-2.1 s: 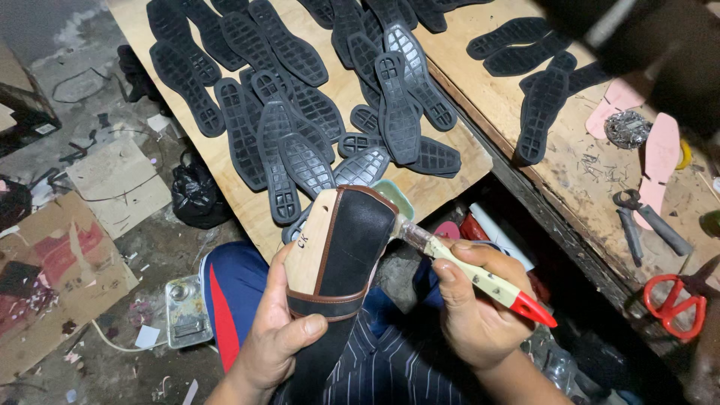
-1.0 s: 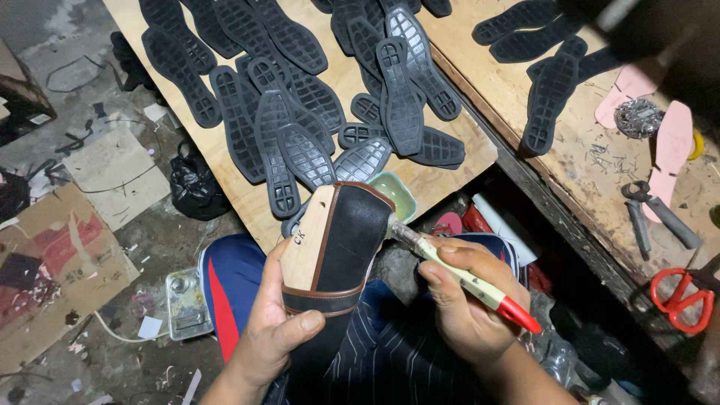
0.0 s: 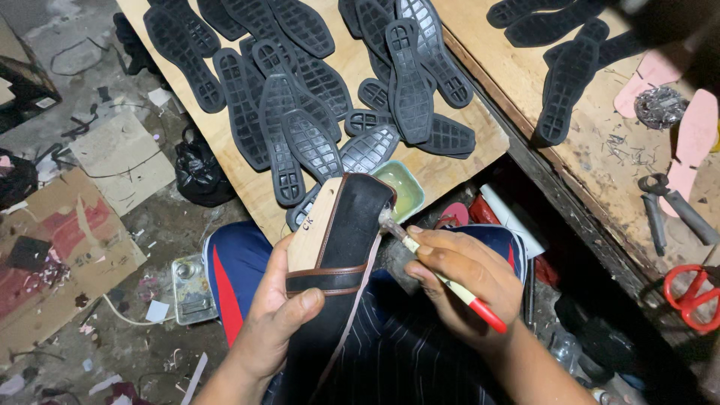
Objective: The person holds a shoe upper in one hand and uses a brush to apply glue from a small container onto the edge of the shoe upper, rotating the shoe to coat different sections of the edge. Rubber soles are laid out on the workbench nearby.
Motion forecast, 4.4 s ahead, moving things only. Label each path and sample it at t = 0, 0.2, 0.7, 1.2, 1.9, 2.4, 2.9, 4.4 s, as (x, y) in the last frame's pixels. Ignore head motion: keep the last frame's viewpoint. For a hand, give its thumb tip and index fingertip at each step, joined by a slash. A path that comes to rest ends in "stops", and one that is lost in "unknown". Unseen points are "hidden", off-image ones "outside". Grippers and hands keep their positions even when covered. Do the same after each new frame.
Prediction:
glue brush with cream and red handle: (443, 275) (441, 277) (472, 248) (473, 250) (454, 270) (471, 249) (461, 256) (453, 273)
left hand: (316, 292)/(317, 232) (309, 288)/(321, 232) (305, 285)/(333, 229) (315, 292)/(323, 227) (311, 286)/(317, 227) (305, 288)/(323, 227) (310, 288)/(319, 228) (318, 273)/(330, 219)
right hand: (409, 267)/(431, 253) (408, 273)/(425, 258) (444, 242)/(460, 227) (443, 246)/(456, 230) (423, 269)/(430, 254) (439, 248)/(453, 234) (435, 261)/(442, 245) (423, 273)/(432, 258)

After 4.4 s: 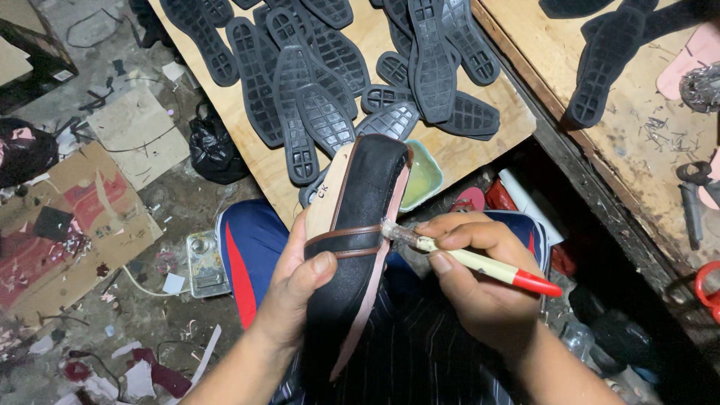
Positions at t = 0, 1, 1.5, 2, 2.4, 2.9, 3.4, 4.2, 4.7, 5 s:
black and brown shoe upper on a wooden last: (351, 250) (355, 246) (350, 237) (354, 243) (354, 241) (350, 228) (354, 225) (344, 214) (349, 221) (319, 218)
glue brush with cream and red handle: (470, 260) (475, 245) (439, 282) (470, 257) (470, 253) (462, 269) (467, 267) (451, 302) (470, 196) (448, 231)
left hand: (331, 254)/(344, 199) (326, 245)/(350, 207) (324, 234)/(340, 205) (327, 239)/(343, 205) (328, 236)/(351, 207) (330, 232)/(332, 178) (330, 230)/(339, 178) (327, 212)/(328, 173) (309, 219)/(351, 186) (285, 214)/(323, 184)
right hand: (438, 259)/(449, 243) (444, 247)/(448, 229) (411, 275)/(421, 258) (439, 261)/(445, 245) (438, 253)/(445, 239) (430, 266)/(435, 252) (434, 264)/(442, 246) (417, 296)/(423, 282) (447, 201)/(458, 185) (422, 239)/(435, 225)

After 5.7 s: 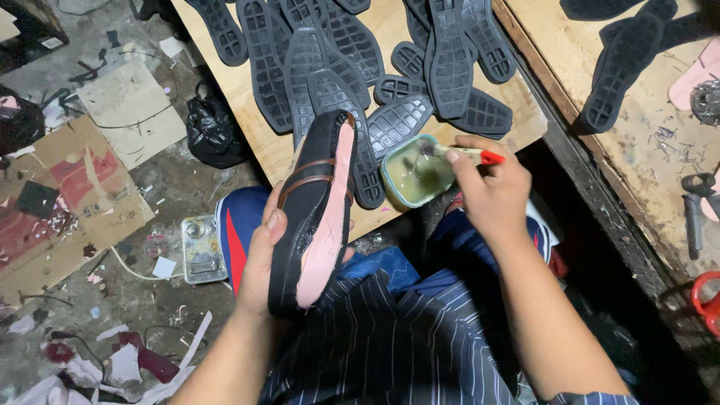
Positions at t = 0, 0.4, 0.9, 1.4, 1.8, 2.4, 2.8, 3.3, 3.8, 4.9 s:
black and brown shoe upper on a wooden last: (316, 211) (337, 193) (366, 186) (373, 188) (366, 186) (372, 199) (370, 196) (366, 196) (360, 194) (358, 198)
glue brush with cream and red handle: (464, 154) (490, 209) (498, 263) (498, 247) (482, 265) (503, 269) (489, 259) (481, 276) (468, 310) (471, 281)
left hand: (275, 212)/(307, 176) (308, 195)/(313, 150) (341, 210)/(327, 126) (363, 227)/(319, 130) (357, 221)/(307, 130) (351, 223)/(329, 135) (361, 226)/(326, 140) (361, 215)/(315, 140) (356, 204)/(305, 148) (354, 195)/(310, 158)
right hand: (453, 160)/(457, 149) (495, 211)/(487, 196) (483, 260)/(496, 243) (487, 251)/(497, 234) (465, 268)/(479, 251) (462, 263)/(468, 243) (449, 252)/(455, 234) (440, 267)/(446, 249) (427, 300)/(433, 282) (430, 273)/(436, 255)

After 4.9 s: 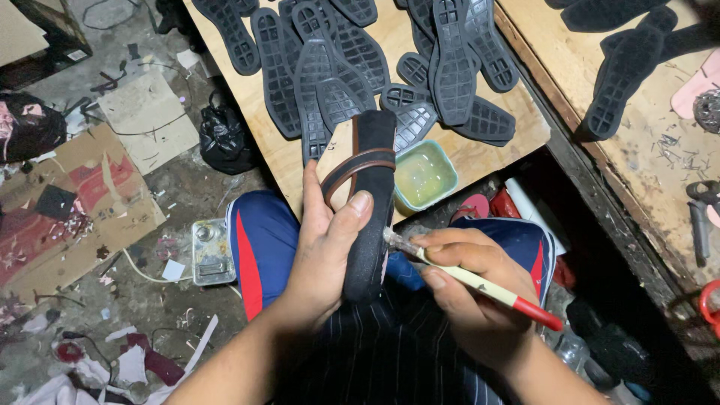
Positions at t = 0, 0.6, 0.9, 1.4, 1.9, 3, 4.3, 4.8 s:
black and brown shoe upper on a wooden last: (362, 200) (361, 201) (364, 201) (358, 199) (353, 202) (354, 203) (331, 228) (312, 235)
glue brush with cream and red handle: (471, 280) (488, 287) (478, 272) (471, 294) (475, 295) (454, 317) (474, 217) (438, 175)
left hand: (358, 196)/(317, 161) (362, 191)/(335, 152) (363, 192)/(327, 155) (356, 184)/(322, 155) (352, 179)/(316, 162) (348, 182)/(315, 170) (343, 269)/(350, 234) (347, 288)/(349, 254)
right hand: (431, 272)/(438, 254) (442, 275)/(453, 258) (439, 266)/(445, 248) (430, 283)/(438, 268) (432, 282)/(438, 269) (418, 308)/(415, 295) (421, 293)/(487, 184) (428, 182)/(433, 167)

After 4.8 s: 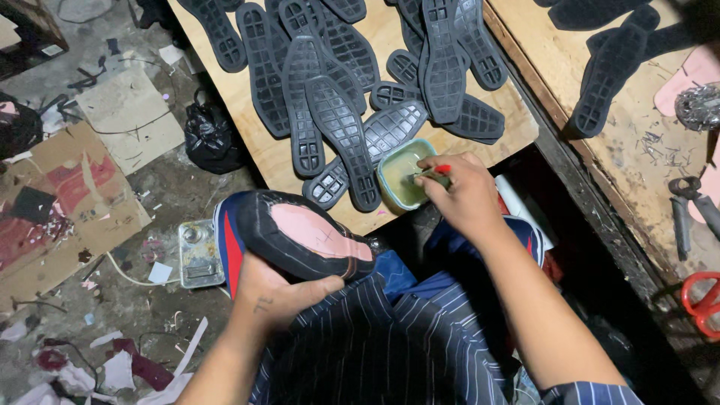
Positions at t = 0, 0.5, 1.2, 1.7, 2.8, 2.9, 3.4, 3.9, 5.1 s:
black and brown shoe upper on a wooden last: (304, 236) (321, 239) (367, 261) (366, 261) (364, 255) stops
glue brush with cream and red handle: (429, 173) (459, 176) (488, 294) (497, 259) (490, 290) (486, 297) (487, 285) (491, 301) (483, 291)
left hand: (340, 289)/(341, 255) (352, 289)/(300, 199) (392, 304)/(361, 219) (374, 285)/(369, 238) (375, 282)/(366, 225) (375, 284)/(365, 221) (378, 292)/(363, 218) (383, 292)/(360, 211) (385, 297)/(364, 209)
right hand: (420, 181)/(424, 166) (445, 182)/(452, 168) (455, 297)/(479, 276) (482, 269)/(481, 246) (451, 295)/(466, 269) (446, 298)/(464, 276) (451, 286)/(467, 265) (454, 299)/(465, 281) (447, 288)/(461, 270)

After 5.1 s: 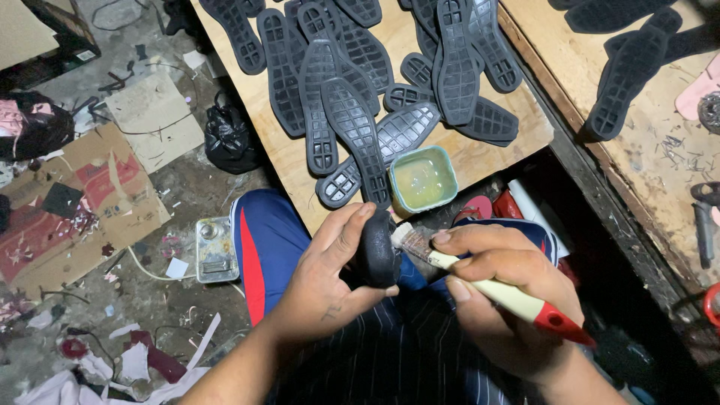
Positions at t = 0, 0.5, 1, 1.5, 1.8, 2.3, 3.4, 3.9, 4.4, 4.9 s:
black and brown shoe upper on a wooden last: (376, 249) (374, 246) (376, 244) (374, 243) (368, 256) (357, 253) (315, 224) (383, 233) stops
glue brush with cream and red handle: (491, 288) (489, 291) (485, 296) (465, 301) (524, 286) (480, 238) (483, 212) (545, 202) (541, 203) (540, 212)
left hand: (394, 294)/(375, 206) (394, 292)/(365, 197) (398, 291)/(362, 192) (399, 292)/(362, 192) (393, 297)/(368, 202) (383, 291)/(351, 207) (272, 204)/(317, 178) (383, 281)/(386, 171) (388, 290)/(383, 175) (387, 292)/(382, 178)
right hand: (454, 285)/(469, 266) (451, 286)/(466, 270) (448, 286)/(465, 273) (436, 293)/(447, 284) (484, 287)/(497, 269) (454, 244)/(460, 233) (488, 196)/(477, 202) (528, 207)/(545, 189) (529, 208)/(538, 184) (522, 214)/(536, 192)

